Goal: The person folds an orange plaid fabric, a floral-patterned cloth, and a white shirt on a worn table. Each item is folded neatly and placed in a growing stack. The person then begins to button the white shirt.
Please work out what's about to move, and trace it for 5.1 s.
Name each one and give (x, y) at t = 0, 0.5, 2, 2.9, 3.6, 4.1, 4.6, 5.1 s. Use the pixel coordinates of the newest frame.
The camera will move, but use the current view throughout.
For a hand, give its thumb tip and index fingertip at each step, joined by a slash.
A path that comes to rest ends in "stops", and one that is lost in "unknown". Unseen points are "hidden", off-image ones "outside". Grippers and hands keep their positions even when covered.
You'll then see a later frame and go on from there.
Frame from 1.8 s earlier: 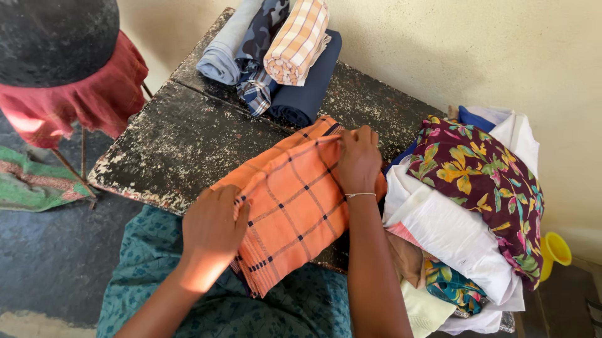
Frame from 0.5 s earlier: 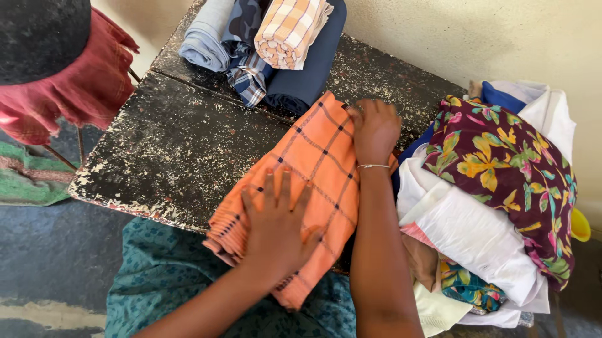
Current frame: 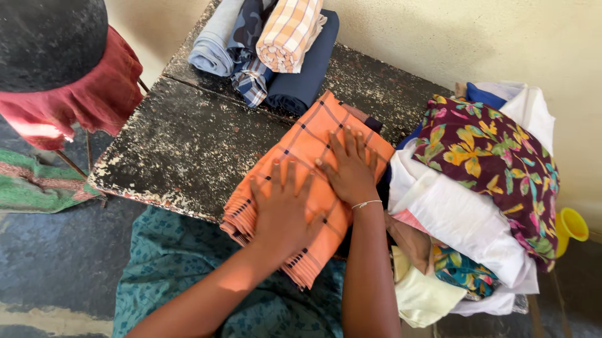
orange plaid fabric: (306, 183) (305, 187) (326, 188) (327, 184) (330, 184) (330, 182) (335, 179) (331, 183)
left hand: (325, 215)/(308, 173) (254, 246)/(256, 208) (274, 252)/(276, 240) (281, 224)/(270, 192) (304, 243)/(317, 229) (315, 261)/(319, 231) (326, 232)/(318, 217) (321, 218)/(317, 212)
right hand: (318, 161)/(332, 133) (329, 206)/(341, 177) (332, 273)/(337, 260) (347, 240)/(353, 238) (350, 233)/(356, 230) (322, 252)/(335, 232) (315, 249)/(340, 223) (323, 237)/(331, 218)

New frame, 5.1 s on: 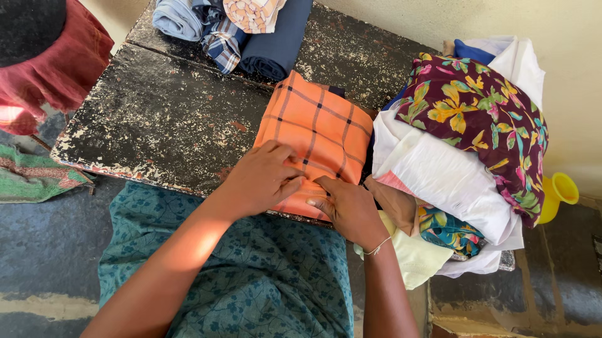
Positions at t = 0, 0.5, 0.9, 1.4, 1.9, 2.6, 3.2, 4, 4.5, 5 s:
orange plaid fabric: (313, 146) (300, 143) (298, 148) (297, 152) (294, 151) (295, 151) (295, 150) (287, 145) (289, 151) (289, 145)
left hand: (304, 182)/(300, 176) (315, 174)/(320, 157) (285, 176)/(281, 140) (237, 181)/(271, 175) (236, 187)/(261, 173) (251, 208)/(262, 179) (255, 209)/(262, 172) (262, 197)/(232, 151) (289, 211)/(284, 159) (289, 200)/(275, 158)
right hand: (307, 201)/(316, 182) (302, 204)/(315, 193) (304, 194)/(313, 188) (317, 184)/(314, 184) (317, 181)/(316, 182) (318, 182)/(318, 172) (290, 214)/(310, 178) (285, 190)/(291, 159) (290, 189)/(288, 165) (292, 190)/(313, 154)

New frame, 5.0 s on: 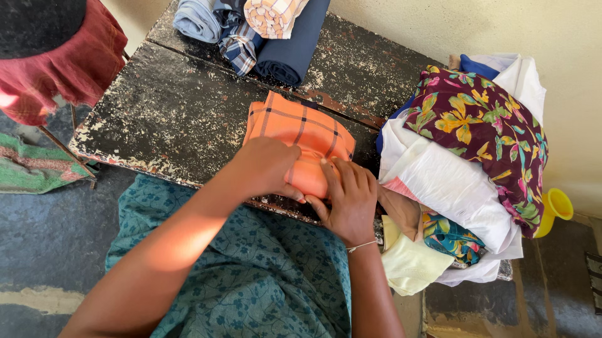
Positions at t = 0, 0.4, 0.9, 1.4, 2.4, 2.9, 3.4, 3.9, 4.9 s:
orange plaid fabric: (303, 150) (304, 151) (307, 145) (292, 140) (315, 101) (333, 91) (334, 85) (379, 50) (362, 46)
left hand: (298, 204)/(287, 163) (289, 204)/(300, 146) (296, 183)/(302, 140) (304, 125)/(307, 110) (334, 108)/(289, 75) (347, 102)/(299, 51) (337, 80)/(315, 46) (298, 74)/(281, 51) (296, 61)/(286, 53)
right hand: (304, 193)/(326, 160) (312, 174)/(322, 154) (321, 149)/(328, 136) (296, 166)/(312, 115) (336, 114)/(326, 105) (363, 109)/(344, 96) (350, 120)/(334, 111) (367, 65)/(384, 57) (357, 55)/(367, 46)

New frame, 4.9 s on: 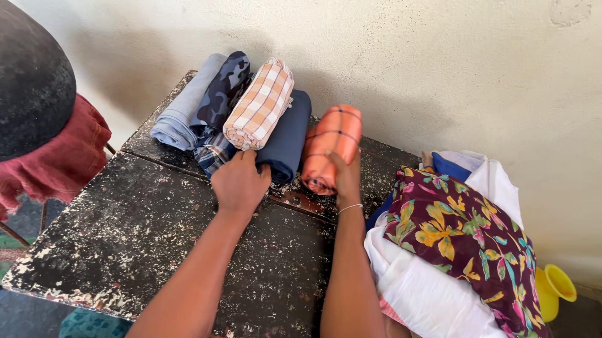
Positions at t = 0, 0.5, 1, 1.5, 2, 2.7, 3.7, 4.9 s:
orange plaid fabric: (332, 147) (328, 145) (326, 146) (324, 146) stops
maroon floral cloth: (466, 237) (466, 237) (466, 237) (466, 237) (466, 237) (466, 237) (470, 232) (322, 299)
left hand: (264, 164)/(253, 156) (274, 164)/(253, 140) (267, 154)/(231, 123) (266, 154)/(234, 123) (264, 161)/(257, 139) (271, 189)/(272, 176) (275, 299)/(279, 289) (192, 305)/(208, 286)
right hand: (330, 152)/(340, 140) (324, 150)/(333, 139) (328, 145)/(345, 144) (329, 146)/(347, 138) (363, 156)/(356, 151) (332, 213)/(349, 198) (524, 269)/(497, 252) outside/(256, 333)

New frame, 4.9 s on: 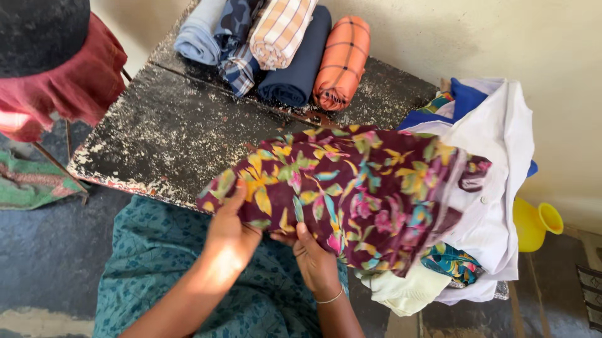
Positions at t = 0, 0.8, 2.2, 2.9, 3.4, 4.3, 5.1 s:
maroon floral cloth: (343, 192) (279, 174) outside (272, 180) (279, 147) (273, 146) (255, 171)
left hand: (240, 182)/(250, 172) (223, 229)/(227, 192) outside (227, 106)/(236, 90) (236, 24)/(253, 12) (186, 168)/(202, 152) (269, 159)/(250, 125)
right hand: (301, 222)/(292, 208) (318, 242)/(365, 211) (487, 334)/(523, 315) (355, 129)/(359, 122) (391, 74)/(394, 68) (329, 208)/(332, 186) (313, 244)/(319, 224)

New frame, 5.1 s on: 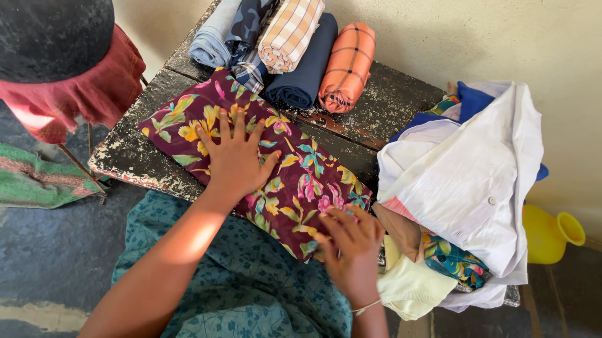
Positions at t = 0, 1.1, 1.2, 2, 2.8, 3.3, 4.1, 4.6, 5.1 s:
maroon floral cloth: (263, 164) (271, 159) (272, 161) (259, 139) (261, 157) (277, 160) (321, 167) (321, 173) (326, 169)
left hand: (277, 153)/(261, 120) (303, 241)/(315, 224) (304, 245)/(314, 227) (292, 191)/(288, 190) (301, 242)/(306, 218) (295, 253)/(293, 222) (300, 240)/(302, 208) (302, 220)/(294, 210) (312, 200)/(296, 206)
right hand: (316, 235)/(322, 216) (372, 223)/(371, 204) (374, 227)/(374, 208) (322, 217)/(328, 194) (320, 214)/(312, 203) (322, 221)/(314, 213) (320, 227)/(312, 218) (326, 222)/(317, 200) (307, 240)/(319, 212)

